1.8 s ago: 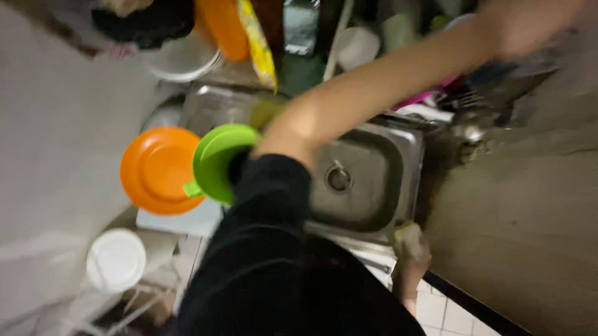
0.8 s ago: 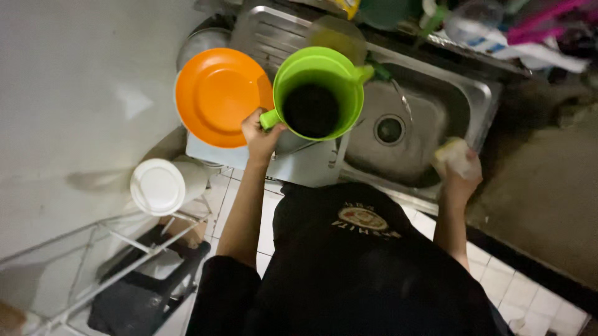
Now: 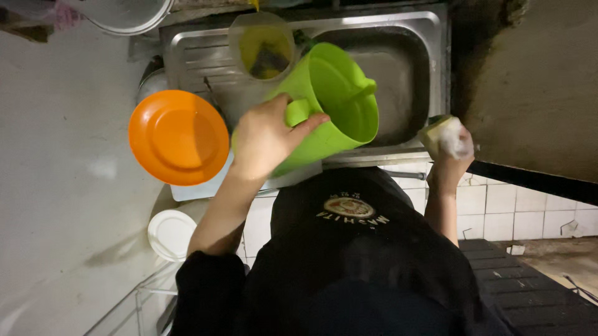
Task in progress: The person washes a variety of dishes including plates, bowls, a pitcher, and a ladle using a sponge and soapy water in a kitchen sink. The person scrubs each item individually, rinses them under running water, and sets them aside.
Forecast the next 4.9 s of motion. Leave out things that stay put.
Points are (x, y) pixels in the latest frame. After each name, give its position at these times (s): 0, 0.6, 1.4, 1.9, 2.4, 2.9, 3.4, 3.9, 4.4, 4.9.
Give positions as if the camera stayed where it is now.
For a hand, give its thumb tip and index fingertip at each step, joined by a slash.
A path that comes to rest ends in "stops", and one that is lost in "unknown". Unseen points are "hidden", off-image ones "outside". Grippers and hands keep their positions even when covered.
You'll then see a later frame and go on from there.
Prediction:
green plastic pitcher: (318, 110) (315, 139) (312, 146) (303, 145) (386, 113) (387, 109) (367, 96) (377, 92) (367, 91) (376, 97)
yellow and green sponge: (441, 136) (463, 134) (453, 133) (440, 130) (502, 132) (416, 113) (374, 102) (364, 93) (361, 91) hidden
left hand: (323, 117)/(288, 110) (355, 115)/(325, 114) (359, 115)/(329, 123) (348, 94)/(323, 92) (411, 117)/(366, 117) (369, 124)/(361, 117) (349, 106)/(330, 88) (360, 110)/(344, 85) (346, 112)/(332, 83) (354, 111)/(346, 90)
right hand: (447, 132)/(449, 123) (469, 133)/(474, 123) (457, 129)/(460, 122) (446, 132)/(451, 120) (555, 141)/(534, 110) (424, 107)/(422, 85) (384, 89)/(378, 92) (355, 95)/(354, 103) (356, 80)/(356, 89) (371, 95)/(373, 102)

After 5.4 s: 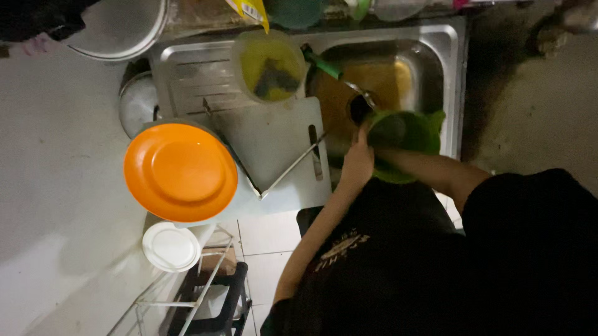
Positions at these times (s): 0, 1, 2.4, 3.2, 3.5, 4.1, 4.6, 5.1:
green plastic pitcher: (402, 145) (386, 139) (386, 144) (396, 140) (398, 135) (400, 156) stops
yellow and green sponge: hidden hidden hidden hidden (370, 114) (259, 63) stops
left hand: (368, 149)/(360, 127) (365, 143)/(352, 116) (370, 148)/(354, 127) (374, 150)/(361, 132) (368, 145)/(351, 125) (368, 143)/(361, 124) (382, 84)/(383, 84) (394, 161)/(386, 130)
right hand: (361, 142)/(364, 148) (387, 131)/(391, 137) (376, 149)/(382, 152) (359, 131)/(366, 133) (371, 111)/(368, 120) (378, 99)/(371, 95) (372, 97)/(370, 94) (366, 99)/(364, 98)

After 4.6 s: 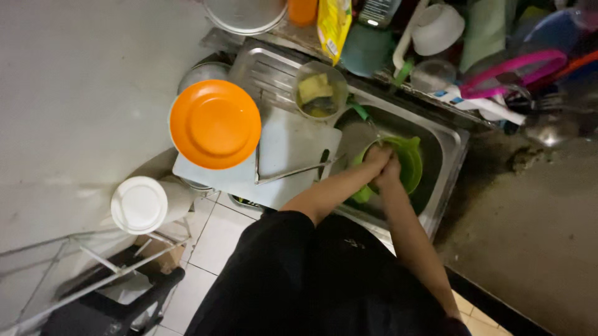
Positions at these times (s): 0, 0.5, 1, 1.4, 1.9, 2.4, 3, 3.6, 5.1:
green plastic pitcher: (392, 166) (392, 166) (381, 163) (365, 159) (386, 190) (388, 227) (373, 207) (365, 149) (364, 157)
left hand: (389, 143)/(390, 146) (382, 190)/(384, 165) (269, 185)/(275, 174) (247, 181)/(252, 171) (234, 182)/(239, 172) (233, 180)/(238, 172) (235, 182)/(240, 172) (248, 176)/(252, 162) (256, 175)/(260, 162)
right hand: (378, 150)/(377, 148) (373, 151)/(372, 151) (375, 201)/(374, 188) (381, 195)/(372, 187) (385, 187)/(384, 177) (369, 193)/(370, 191) (343, 177)/(354, 170) (353, 184)/(354, 178) (351, 144)/(352, 142)

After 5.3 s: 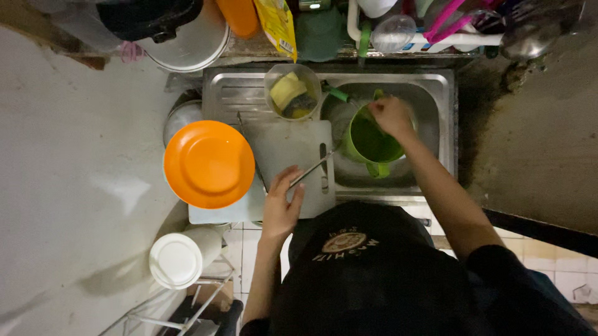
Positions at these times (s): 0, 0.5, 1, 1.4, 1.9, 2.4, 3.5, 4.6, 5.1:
green plastic pitcher: (377, 134) (377, 134) (377, 134) (377, 134) (377, 134) (400, 137) (429, 162) (401, 160) (429, 165)
left hand: (301, 186)/(300, 172) (322, 196)/(323, 181) (310, 191)/(316, 181) (310, 181)/(325, 170) (288, 185)/(302, 175) (289, 182)/(301, 169) (273, 199)/(286, 187) (383, 191)/(351, 146) (400, 234)/(363, 178)
right hand: (366, 111)/(367, 108) (362, 112)/(363, 126) (400, 111)/(399, 103) (372, 110)/(366, 113) (383, 179)/(392, 168) (421, 146)/(425, 146) (382, 132)/(400, 125) (422, 204)/(421, 195) (407, 213)/(408, 204)

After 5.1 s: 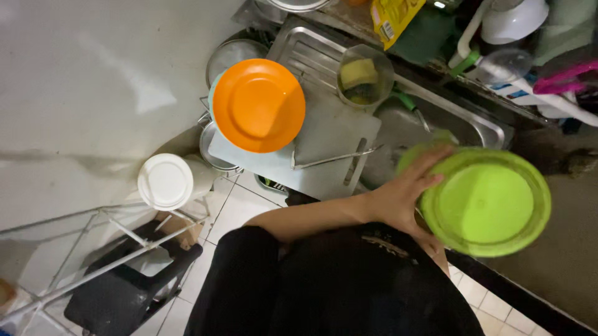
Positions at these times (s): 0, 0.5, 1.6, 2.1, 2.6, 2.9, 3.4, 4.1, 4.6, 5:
green plastic pitcher: (478, 198) (463, 164) hidden hidden hidden hidden hidden hidden hidden hidden
yellow and green sponge: (358, 73) (358, 73) (358, 73) (358, 73) (358, 73) (358, 73) (358, 73) (343, 74) (337, 83) (350, 73)
orange plastic plate: (259, 105) (259, 105) (259, 105) (259, 105) (259, 105) (251, 109) (251, 116) (239, 131) (269, 124) (292, 128)
left hand: (434, 246)/(439, 174) (440, 215)/(424, 155) (331, 198)/(325, 171) (312, 210)/(304, 188) (257, 156)/(244, 160) (255, 147)/(246, 150) (248, 153)/(233, 143) (232, 168)/(223, 156) (251, 157)/(244, 140) (279, 156)/(271, 139)
right hand: (419, 238)/(423, 230) (431, 226)/(453, 208) outside (579, 31)/outside (462, 83)/(465, 67) (363, 83)/(358, 75) (418, 8)/(413, 5) (347, 84)/(345, 68) (340, 94)/(349, 66) (341, 78)/(349, 63)

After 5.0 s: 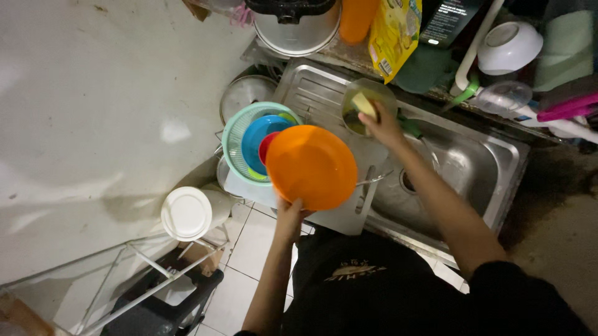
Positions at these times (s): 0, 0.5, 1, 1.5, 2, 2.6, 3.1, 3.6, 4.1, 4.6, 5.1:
yellow and green sponge: (364, 105) (389, 176) (405, 192) (412, 194) (393, 207) (365, 129) (355, 169) (371, 187) (379, 194) (501, 237) (487, 270)
orange plastic plate: (311, 168) (371, 183) (397, 196) (409, 197) (387, 197) (360, 205) (362, 194) (408, 198) (415, 186) (457, 204) hidden
clear plastic tub of soapy water: (368, 107) (368, 107) (368, 107) (368, 107) (368, 107) (352, 107) (330, 99) stops
left hand: (301, 199)/(290, 179) (354, 216)/(338, 184) (372, 219)/(364, 186) (378, 218)/(378, 186) (360, 221)/(359, 196) (337, 229)/(335, 206) (341, 220)/(334, 197) (370, 216)/(370, 189) (386, 205)/(384, 178) (424, 194)/(424, 189) unknown
right hand: (358, 116)/(365, 100) (380, 182)/(382, 171) (397, 200)/(397, 193) (406, 209)/(409, 199) (396, 213)/(392, 207) (370, 124)/(367, 121) (357, 177)/(358, 167) (378, 199)/(382, 186) (385, 204)/(388, 193) (497, 239)/(496, 239) (503, 271)/(495, 266)

